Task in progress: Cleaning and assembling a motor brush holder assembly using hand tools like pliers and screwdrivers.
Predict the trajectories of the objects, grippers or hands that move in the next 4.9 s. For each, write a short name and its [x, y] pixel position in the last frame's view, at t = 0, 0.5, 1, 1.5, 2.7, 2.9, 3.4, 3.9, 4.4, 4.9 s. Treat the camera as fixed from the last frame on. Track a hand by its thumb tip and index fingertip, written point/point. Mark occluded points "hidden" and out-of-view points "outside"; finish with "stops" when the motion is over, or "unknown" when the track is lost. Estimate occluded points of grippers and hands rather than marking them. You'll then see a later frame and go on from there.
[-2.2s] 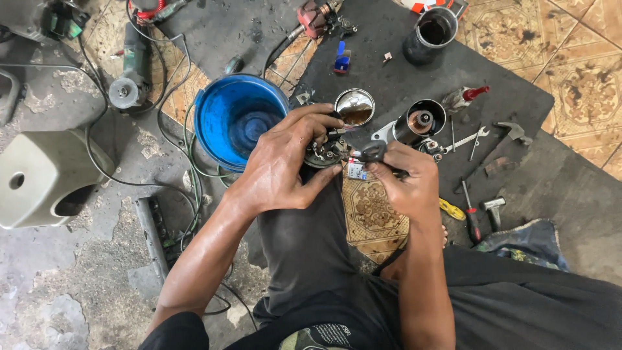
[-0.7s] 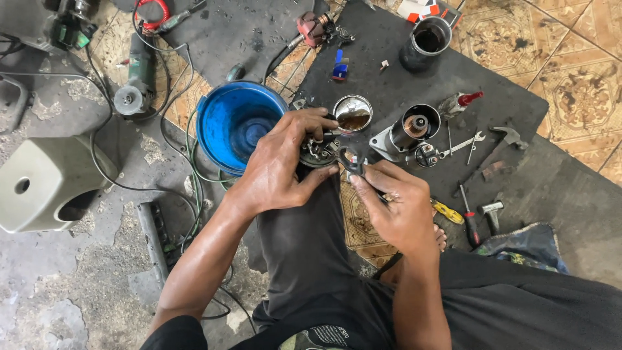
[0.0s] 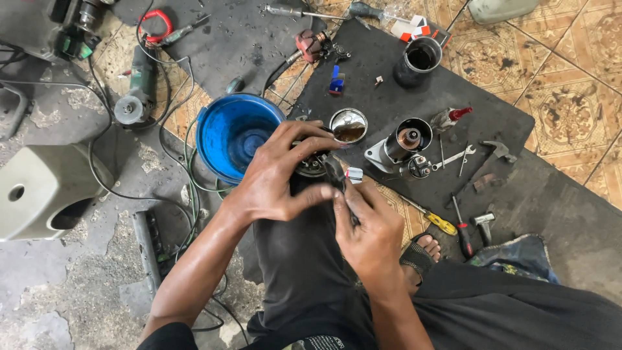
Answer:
round metal brush holder assembly: [311, 162] [305, 164] [305, 167] [307, 167] [298, 171] [295, 172] [304, 170] [306, 169] [297, 171] [304, 174]
black-handled scissors: [338, 180] [325, 186] [314, 216] [312, 212] [335, 210] [324, 218] [314, 210] [311, 213] [309, 218] [316, 219]
left hand: [339, 195]/[337, 147] [337, 204]/[326, 152] [333, 207]/[328, 154] [324, 207]/[323, 156] [337, 214]/[320, 162] [332, 215]/[315, 163] [335, 203]/[319, 159] [320, 199]/[320, 159] [315, 200]/[320, 163] [321, 206]/[328, 168]
right hand: [338, 191]/[335, 182] [325, 220]/[316, 214] [318, 231]/[319, 211] [314, 235]/[316, 213] [340, 229]/[329, 215] [326, 231]/[318, 230] [314, 220]/[306, 217] [325, 213]/[315, 207] [309, 177]/[309, 170] [316, 183]/[315, 186]

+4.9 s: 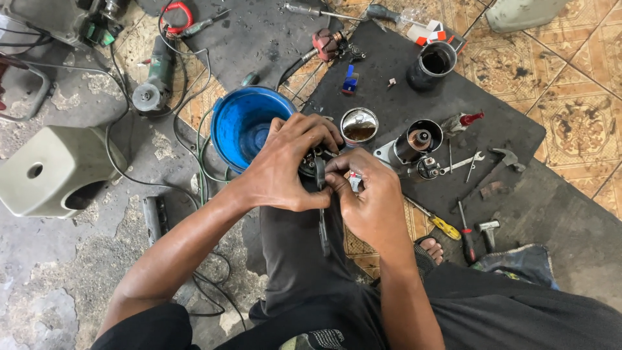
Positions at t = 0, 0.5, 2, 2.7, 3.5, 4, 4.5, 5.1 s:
round metal brush holder assembly: [312, 161] [314, 163] [316, 176] [316, 178] [321, 183] [326, 189] [326, 177] [318, 174]
black-handled scissors: [322, 206] [320, 206] [307, 203] [305, 203] [313, 209] [314, 210] [316, 195] [309, 183]
long thin metal bolt: [450, 156] [450, 156] [467, 184] [387, 154] [349, 141] [347, 141] [352, 140] [361, 149]
left hand: [327, 194]/[336, 156] [326, 191]/[335, 157] [312, 207]/[324, 168] [311, 213]/[324, 170] [318, 214]/[330, 168] [325, 217]/[337, 173] [323, 201]/[335, 163] [317, 175]/[332, 163]
right hand: [323, 172]/[322, 174] [324, 175]/[323, 175] [469, 192]/[471, 198] [406, 138]/[411, 125] [361, 121]/[360, 115] [354, 121]/[352, 116] [361, 126]/[364, 127] [370, 140]/[375, 139]

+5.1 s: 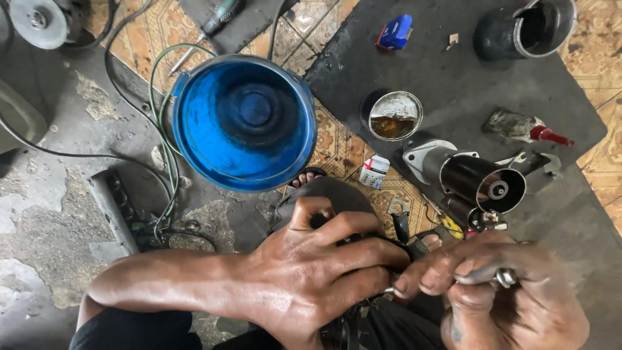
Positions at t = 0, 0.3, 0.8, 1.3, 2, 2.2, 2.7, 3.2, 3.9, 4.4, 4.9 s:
round metal brush holder assembly: [362, 309] [363, 313] [359, 300] [365, 296] [391, 293] [391, 306] [387, 304] [393, 295] [376, 263] [375, 269] [355, 254]
black-handled scissors: [348, 332] [349, 337] [349, 328] [346, 324] [350, 324] [349, 339] [359, 342] [365, 334] [350, 315] [350, 319] [340, 299]
long thin metal bolt: [442, 285] [442, 288] [427, 279] [430, 285] [486, 344] outside hidden hidden outside stops
small carbon brush piece: hidden hidden hidden hidden hidden hidden hidden [402, 264] [464, 256] [462, 250] [501, 284]
left hand: [360, 316]/[384, 280] [360, 322]/[383, 282] [348, 341]/[386, 272] [355, 334]/[395, 265] [361, 320]/[412, 272] [360, 335]/[413, 304] [390, 322]/[411, 297] [390, 314]/[413, 287] [367, 284]/[396, 256] [378, 280]/[398, 258] [366, 262]/[375, 239]
right hand: [463, 274]/[473, 275] [463, 274]/[473, 274] [446, 262]/[458, 250] [437, 231]/[434, 199] [473, 265]/[468, 240] [562, 294]/[553, 269] [389, 207]/[397, 190] [384, 263]/[406, 268] [476, 277]/[481, 261] [468, 263]/[483, 253] [509, 298]/[513, 285]

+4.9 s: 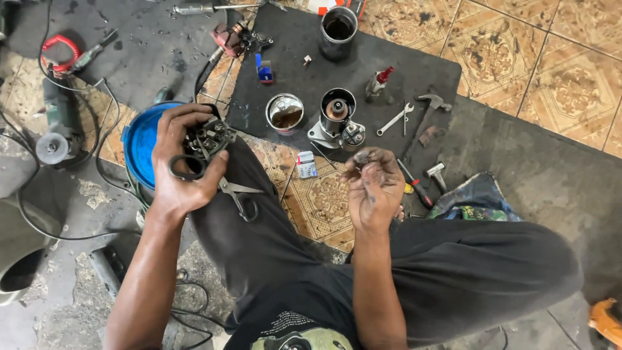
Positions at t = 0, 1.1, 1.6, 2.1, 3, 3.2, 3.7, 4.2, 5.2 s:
round metal brush holder assembly: [208, 138] [307, 129] [319, 154] [314, 150] [255, 114] [255, 112] [275, 116] [292, 116] [272, 126]
black-handled scissors: [224, 185] [292, 171] [289, 189] [284, 186] [244, 152] [246, 150] [261, 160] [267, 166] [261, 176]
left hand: [227, 151]/[209, 120] [282, 118]/[311, 108] [295, 140]/[328, 127] [290, 137]/[322, 124] [227, 97]/[243, 100] [227, 98]/[242, 100] [255, 102]/[273, 100] [290, 130]/[297, 97] [292, 146]/[244, 114]
right hand: [371, 165]/[372, 158] [381, 182]/[381, 174] [362, 174]/[376, 168] [353, 174]/[369, 161] [385, 147]/[385, 144] [385, 137]/[384, 135] [387, 122]/[388, 117] [387, 117]/[384, 113] [293, 165]/[285, 179]

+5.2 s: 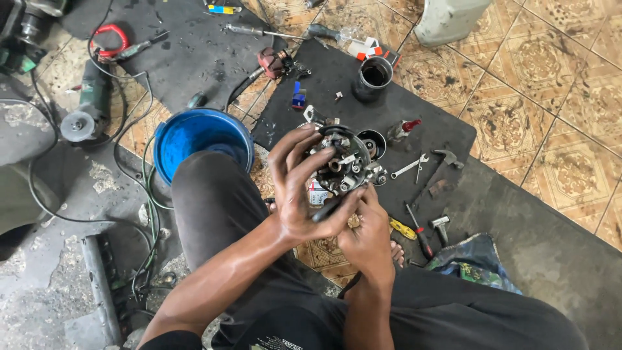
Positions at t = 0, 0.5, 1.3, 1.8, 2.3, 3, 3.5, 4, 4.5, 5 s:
round metal brush holder assembly: [340, 161] [323, 171] [369, 179] [382, 186] [390, 192] [393, 196] stops
black-handled scissors: [328, 208] [322, 215] [431, 213] [421, 223] [425, 228] [430, 235] [430, 236] [431, 236] [430, 228] [423, 230]
left hand: [359, 185]/[331, 150] [351, 193]/[281, 154] [339, 184]/[374, 136] [370, 215]/[392, 160] [381, 224]/[394, 162] [377, 227]/[386, 167] [371, 218]/[378, 162] [366, 193]/[379, 182] [370, 198]/[377, 188] [380, 229]/[390, 186]
right hand: [346, 200]/[332, 210] [344, 194]/[329, 215] [398, 211]/[394, 199] [404, 207]/[398, 202] [411, 218]/[410, 203] [390, 232]/[417, 198] [390, 222]/[417, 194] [395, 205]/[412, 196] [395, 202]/[410, 195] [388, 217]/[407, 180]

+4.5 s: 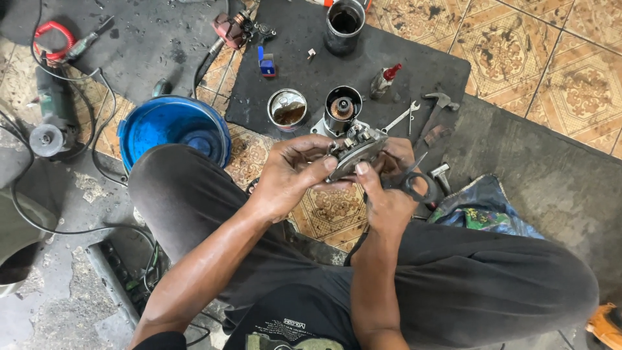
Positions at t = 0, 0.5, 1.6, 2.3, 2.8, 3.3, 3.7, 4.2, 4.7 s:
round metal brush holder assembly: [357, 153] [357, 157] [367, 153] [323, 157] [301, 147] [231, 152] [228, 151] [218, 154] [216, 155]
black-handled scissors: [406, 181] [401, 185] [407, 176] [374, 169] [351, 197] [301, 209] [299, 202] [302, 181] [296, 180]
left hand: [333, 162]/[342, 149] [347, 192]/[347, 145] [346, 182]/[347, 151] [323, 197]/[269, 106] [272, 173]/[249, 107] [238, 161]/[211, 107] [218, 139]/[224, 111] [194, 138]/[223, 121] [195, 137]/[227, 121]
right hand: [365, 160]/[381, 149] [362, 177]/[377, 134] [398, 157]/[397, 125] [362, 158]/[345, 146] [318, 181]/[343, 131] [270, 210]/[267, 170] [275, 203]/[266, 173] [294, 176]/[295, 165] [282, 183]/[284, 178]

